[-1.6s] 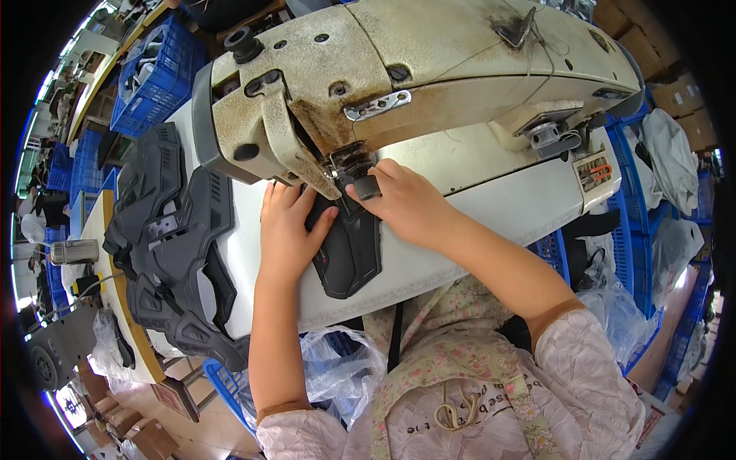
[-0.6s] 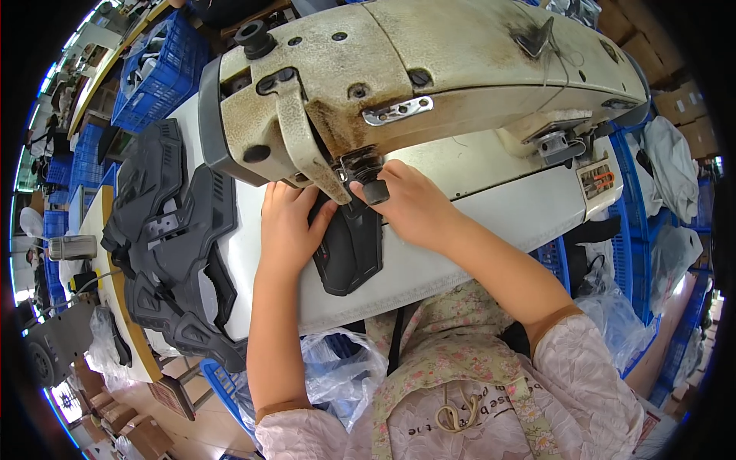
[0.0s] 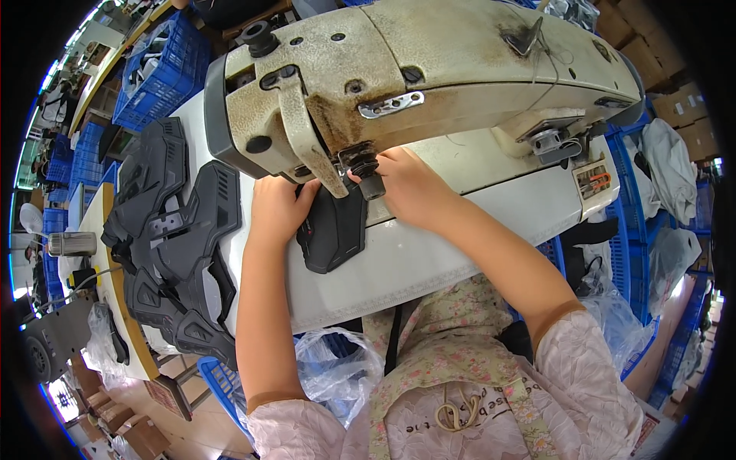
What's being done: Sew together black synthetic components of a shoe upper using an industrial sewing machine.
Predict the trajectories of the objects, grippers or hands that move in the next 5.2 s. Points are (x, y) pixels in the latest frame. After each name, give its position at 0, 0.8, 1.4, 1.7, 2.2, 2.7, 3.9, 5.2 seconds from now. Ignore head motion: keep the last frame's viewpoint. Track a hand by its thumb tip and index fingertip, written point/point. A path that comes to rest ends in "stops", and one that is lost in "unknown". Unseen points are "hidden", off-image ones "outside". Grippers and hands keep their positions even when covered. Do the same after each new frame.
black shoe upper with grey lining: (335, 221) (329, 211) (324, 207) (324, 206) (342, 205) (335, 205) (447, 179) (448, 184)
black shoe upper with vented panel: (191, 244) (191, 244) (181, 237) (112, 170) (152, 172) stops
left hand: (315, 181)/(312, 173) (290, 203)/(287, 179) (199, 258)/(188, 223) (117, 202)/(104, 169) (350, 229)/(329, 198) (321, 229)/(313, 197) (319, 211)/(332, 194) (316, 215)/(331, 197)
right hand: (380, 189)/(358, 177) (385, 179)/(371, 174) (382, 181)/(368, 174) (381, 182)/(365, 174) (377, 180)/(372, 177) (397, 183)/(372, 173) (388, 218)/(377, 198) (377, 224)/(374, 207)

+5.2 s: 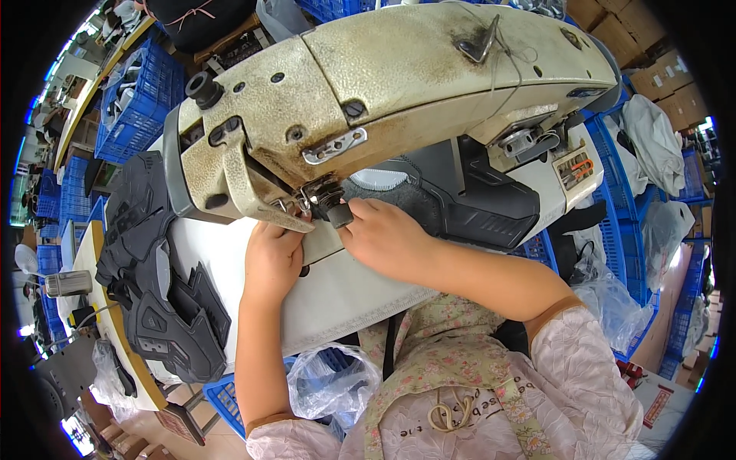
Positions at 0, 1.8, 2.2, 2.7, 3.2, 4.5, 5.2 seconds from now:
black shoe upper with grey lining: (423, 193) (409, 185) (405, 185) (403, 186) (384, 192) (373, 183) (367, 181)
left hand: (296, 238)/(308, 220) (282, 217)/(286, 210) (281, 212)/(285, 205) (280, 213)/(286, 206) (280, 215)/(283, 206) (279, 213)/(286, 206) (266, 198)/(278, 180)
right hand: (356, 241)/(352, 225) (338, 228)/(338, 220) (338, 227)/(337, 222) (336, 227)/(335, 219) (605, 143)/(600, 131) (598, 101)/(583, 96) (567, 177)/(565, 168)

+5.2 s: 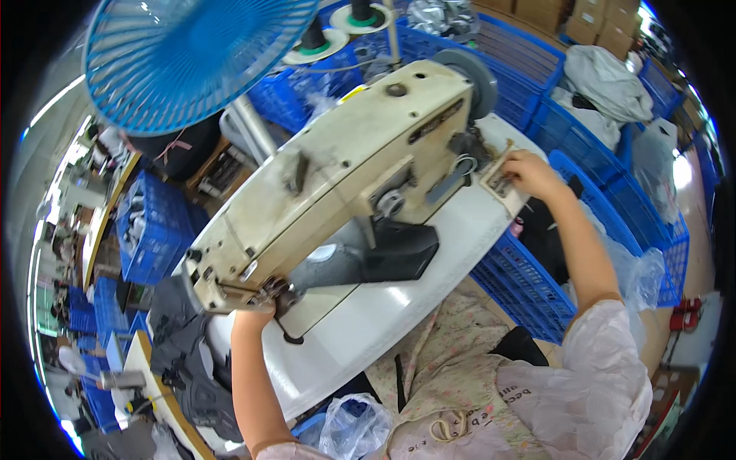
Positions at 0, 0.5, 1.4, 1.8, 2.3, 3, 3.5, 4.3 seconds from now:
black shoe upper with grey lining: (342, 260) (306, 273) (240, 297) (235, 290) (186, 326) (215, 393) (229, 415) (242, 426)
orange thread snips: (506, 179) (454, 213) (275, 302) (314, 322) (314, 340) (243, 433) (255, 444) (250, 445)
left hand: (269, 294)/(275, 278) (274, 307)/(268, 291) (278, 331)/(249, 317) (277, 309)/(245, 302) (188, 334)/(169, 312) (285, 449)/(243, 431) (296, 453)/(257, 437) (297, 450)/(266, 430)
right hand: (512, 181)/(505, 175) (462, 219)/(462, 218) (299, 307)/(284, 295) (332, 319)/(321, 306) (327, 336)/(312, 318) (261, 421)/(234, 401) (274, 419)/(245, 401) (281, 413)/(261, 396)

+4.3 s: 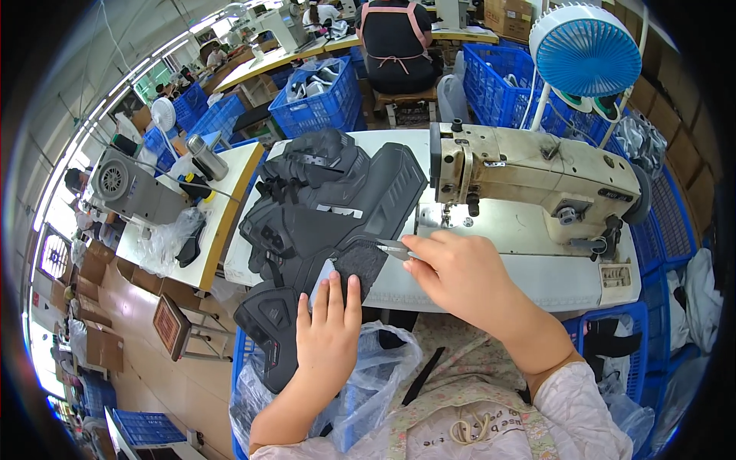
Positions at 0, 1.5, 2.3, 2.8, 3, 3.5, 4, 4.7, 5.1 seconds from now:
orange thread snips: (400, 251) (454, 293) (613, 276) stops
black shoe upper with grey stripe: (274, 233) (274, 233) (329, 222) (377, 213) (380, 218) (437, 274) (468, 272) (470, 279) (475, 276)
flat black fabric piece: hidden hidden (595, 341) (573, 360) (576, 360) (568, 351) (515, 364) (497, 270) (485, 257)
left hand: (342, 320)/(348, 279) (329, 269)/(304, 227) (306, 231)/(294, 240) (332, 260)/(317, 268) (326, 255)/(311, 259) (403, 320)/(410, 307) (503, 275)/(509, 272) (443, 268)/(425, 235) (438, 265)/(431, 237)
right hand: (412, 265)/(409, 241) (451, 307)/(446, 279) (615, 301)/(614, 290) (558, 379)/(575, 372) (562, 378)/(581, 372) (566, 366)/(570, 348) (526, 382)/(518, 340) (493, 280)/(500, 243) (477, 264)/(464, 243)

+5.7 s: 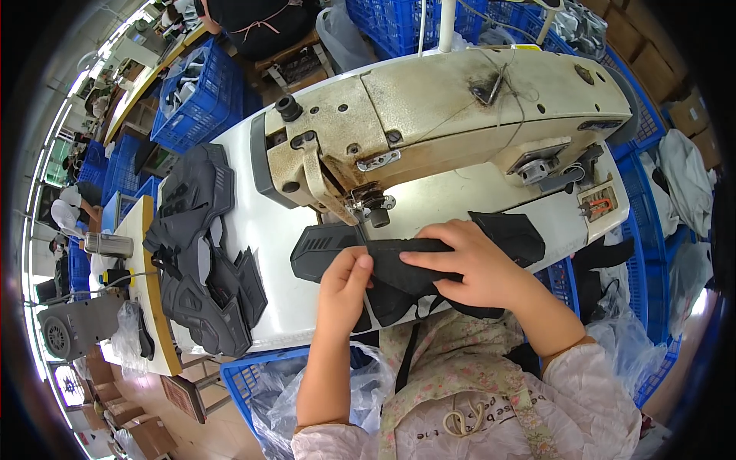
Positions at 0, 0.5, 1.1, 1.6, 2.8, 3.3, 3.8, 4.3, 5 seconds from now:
flat black fabric piece: (428, 262) (420, 302) (419, 322) (429, 329) (414, 315) (413, 316) (407, 321) (401, 328) (424, 308)
left hand: (362, 255)/(368, 257) (308, 329)/(321, 346) (354, 340)/(361, 333) (330, 344)/(340, 351) (380, 342)/(386, 352) (391, 334)/(397, 341) (393, 334)/(388, 344) (354, 344)/(354, 353) (335, 364)/(325, 356)
right hand: (444, 280)/(404, 261) (443, 333)/(403, 315) (445, 343)/(408, 326) (450, 355)/(409, 323) (422, 342)/(396, 306) (417, 347)/(395, 305) (415, 343)/(394, 311) (402, 351)/(388, 318) (436, 294)/(396, 307)

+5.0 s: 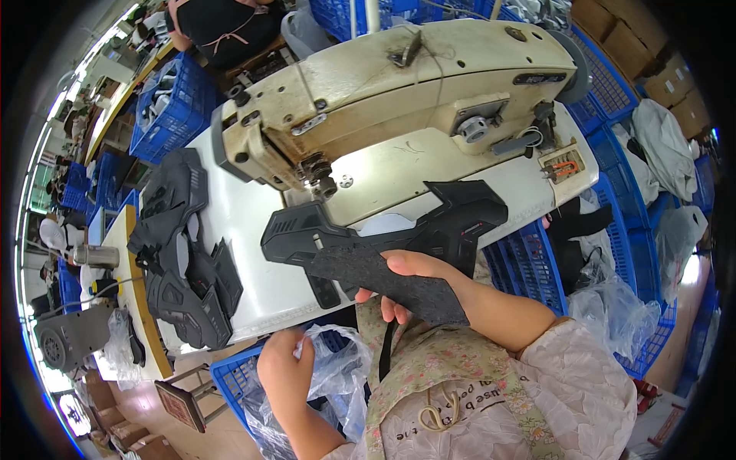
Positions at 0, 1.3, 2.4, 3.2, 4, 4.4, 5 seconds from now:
black shoe upper with grey stripe: (389, 238) (389, 238) (389, 238) (389, 238) (389, 238) (377, 247) (375, 244)
flat black fabric piece: (389, 277) (379, 311) (391, 289) (409, 226) (435, 217) (387, 206) (380, 203)
left hand: (311, 345)/(302, 337) (300, 312)/(295, 317) (284, 361)/(277, 361) (439, 304)/(435, 282) (402, 358)/(395, 357) (334, 247)/(321, 222) (334, 239)/(321, 214)
right hand: (392, 256)/(359, 276) (378, 323)/(349, 293) (401, 271)/(360, 290) (420, 212)/(391, 210) (442, 219)/(414, 201) (398, 218)/(369, 199) (384, 215)/(358, 205)

